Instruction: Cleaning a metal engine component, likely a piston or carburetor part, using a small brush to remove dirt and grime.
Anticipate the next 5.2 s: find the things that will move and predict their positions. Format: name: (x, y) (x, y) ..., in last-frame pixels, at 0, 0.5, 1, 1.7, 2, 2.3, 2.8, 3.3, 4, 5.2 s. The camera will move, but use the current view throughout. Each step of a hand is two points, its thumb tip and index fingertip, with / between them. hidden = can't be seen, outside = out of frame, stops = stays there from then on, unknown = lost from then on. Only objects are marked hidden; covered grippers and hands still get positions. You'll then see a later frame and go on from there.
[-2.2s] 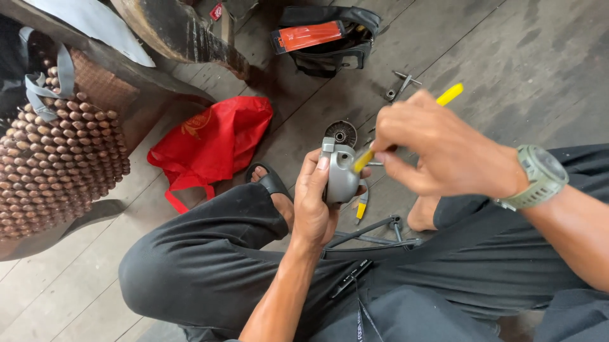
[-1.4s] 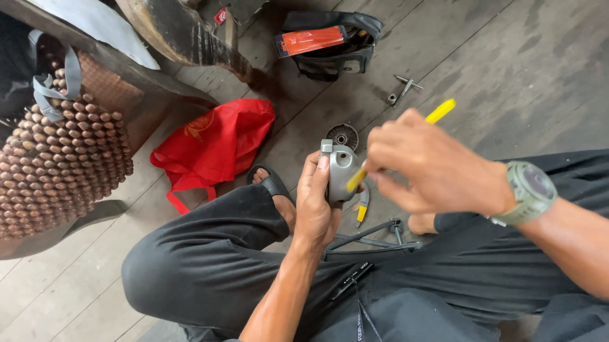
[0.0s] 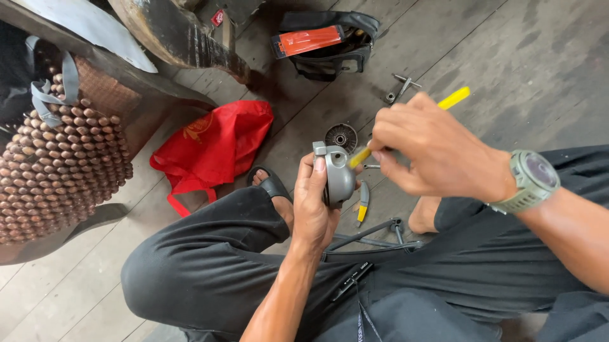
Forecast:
small yellow brush: (362, 157) (349, 186) (354, 171) (351, 178) (347, 189) (346, 190) (347, 185) (353, 165) (353, 164) (353, 158)
left hand: (320, 160)/(331, 158) (318, 161)/(329, 158) (319, 160)/(332, 162) (320, 160)/(330, 160) (318, 160)/(328, 159) (305, 157)/(327, 158) (305, 158)/(327, 155) (313, 159)/(331, 162) stops
right hand: (379, 150)/(386, 154) (362, 177)/(377, 183) (368, 163)/(381, 169) (365, 169)/(381, 176) (361, 179)/(380, 187) (362, 179)/(378, 187) (365, 174)/(377, 182) (369, 155)/(384, 165) (369, 154)/(387, 164) (374, 150)/(383, 158)

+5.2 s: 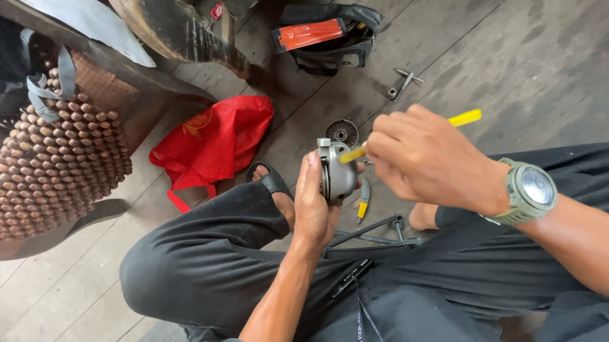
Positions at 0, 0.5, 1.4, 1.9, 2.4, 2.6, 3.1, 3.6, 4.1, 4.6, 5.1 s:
silver metal gear housing: (338, 172) (335, 169) (334, 168) (334, 169) (332, 165) (329, 165) (328, 159) stops
small yellow brush: (354, 155) (347, 172) (344, 182) (353, 153) (346, 176) (354, 159) (347, 176) (348, 175) (356, 159) (346, 179) (360, 152)
left hand: (312, 154)/(336, 155) (312, 157)/(337, 153) (310, 154)/(341, 150) (309, 155)/(342, 151) (312, 158)/(325, 152) (312, 159)/(323, 151) (311, 157)/(322, 148) stops
right hand: (375, 147)/(385, 155) (361, 166)/(381, 174) (357, 177)/(380, 184) (371, 149)/(381, 154) (364, 171)/(375, 175) (373, 147)/(379, 157) (367, 164)/(372, 174) (373, 157)/(369, 167) (376, 143)/(381, 154) (370, 164)/(372, 176) (379, 136)/(384, 147)

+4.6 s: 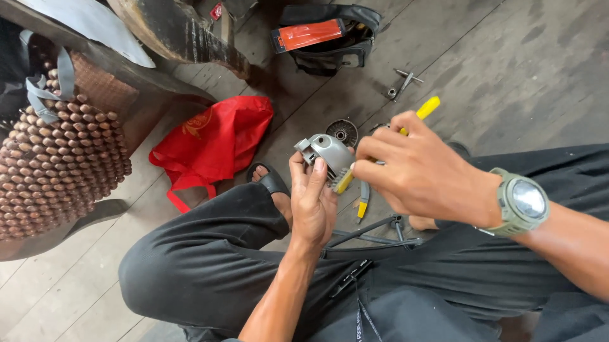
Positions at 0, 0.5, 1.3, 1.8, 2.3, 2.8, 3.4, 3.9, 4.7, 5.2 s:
small yellow brush: (345, 180) (360, 152) (360, 153) (349, 177) (363, 148) (350, 173) (358, 164) (354, 169) (361, 152) (362, 155)
left hand: (320, 163)/(320, 149) (321, 162)/(319, 148) (322, 162)/(321, 149) (325, 163)/(324, 151) (329, 164)/(325, 153) (329, 168)/(325, 156) (330, 175)/(312, 145) (333, 175)/(315, 144) stops
right hand: (370, 164)/(371, 176) (378, 137)/(384, 147) (377, 140)/(381, 149) (369, 160)/(376, 171) (381, 131)/(386, 144) (370, 155)/(375, 168) (369, 151)/(384, 159) (367, 160)/(378, 165) (376, 148)/(384, 148) (379, 152)/(389, 155)

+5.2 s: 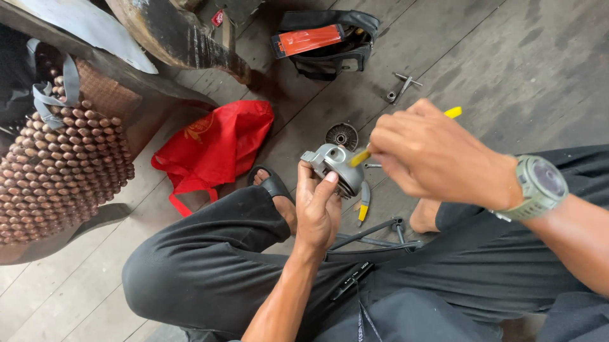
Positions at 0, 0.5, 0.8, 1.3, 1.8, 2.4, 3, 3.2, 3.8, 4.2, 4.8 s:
small yellow brush: (361, 158) (354, 171) (355, 170) (362, 161) (362, 163) (352, 170) (358, 160) (356, 165) (357, 165) (348, 178) (359, 157)
left hand: (333, 174)/(327, 157) (337, 175)/(330, 162) (342, 175)/(331, 162) (338, 175)/(330, 164) (333, 173)/(325, 158) (337, 175)/(329, 162) (330, 171)/(323, 158) (335, 171)/(328, 159) (328, 168)/(326, 153) (326, 164)/(325, 151) (326, 154)/(327, 154)
right hand: (377, 155)/(388, 157) (370, 163)/(383, 168) (370, 167)/(380, 168) (380, 157)/(390, 160) (381, 159)/(390, 162) (369, 162)/(381, 166) (375, 157)/(383, 160) (373, 161)/(380, 162) (373, 159)/(378, 162) (362, 170)/(371, 172) (376, 153)/(378, 157)

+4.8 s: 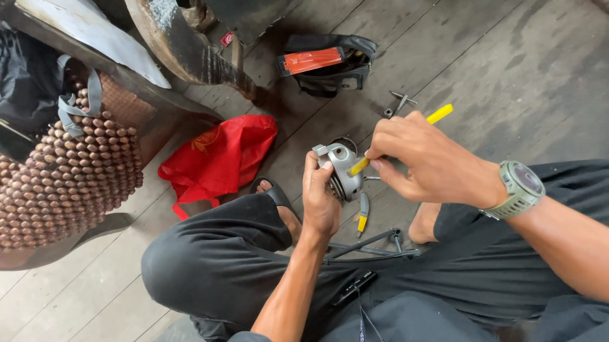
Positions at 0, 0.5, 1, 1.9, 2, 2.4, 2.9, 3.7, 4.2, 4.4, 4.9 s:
silver metal gear housing: (342, 169) (340, 147) (335, 140) (339, 156) (339, 158) (334, 167) stops
small yellow brush: (361, 165) (356, 146) (356, 135) (359, 146) (355, 155) (350, 165) (348, 172) (350, 181) (354, 166) (355, 165) (352, 173)
left hand: (329, 163)/(330, 164) (323, 136)/(328, 135) (304, 118)/(347, 122) (305, 133)/(337, 126) (305, 136)/(336, 128) (300, 146)/(331, 140) (303, 147)/(335, 142) (306, 148)/(337, 144) (307, 147)/(339, 145) (308, 147)/(341, 145) (309, 157)/(340, 141)
right hand: (376, 162)/(378, 165) (374, 145)/(375, 145) (370, 131)/(374, 131) (374, 141)/(377, 137) (368, 153)/(367, 150) (362, 160)/(361, 159) (361, 167)/(361, 164) (363, 174)/(366, 175) (367, 162)/(370, 158) (367, 162)/(370, 159) (366, 169)/(366, 168)

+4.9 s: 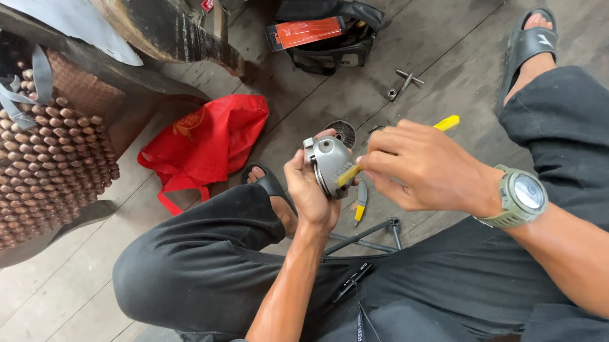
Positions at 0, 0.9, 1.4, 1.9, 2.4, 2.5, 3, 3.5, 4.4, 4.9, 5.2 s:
small yellow brush: (349, 174) (352, 158) (354, 150) (350, 174) (348, 174) (352, 154) (356, 154) (349, 175) (356, 154) stops
left hand: (300, 152)/(335, 132) (311, 142)/(333, 125) (313, 142)/(333, 125) (308, 142)/(329, 125) (310, 144)/(327, 126) (312, 145)/(329, 125) (312, 145)/(330, 125) (305, 149)/(320, 124) stops
right hand: (366, 170)/(365, 168) (370, 158)/(370, 153) (372, 147)/(376, 148) (364, 170)/(374, 169) (364, 169)/(378, 176) (370, 151)/(382, 158) (370, 149)/(382, 157) (367, 164)/(371, 170) (373, 146)/(378, 151) stops

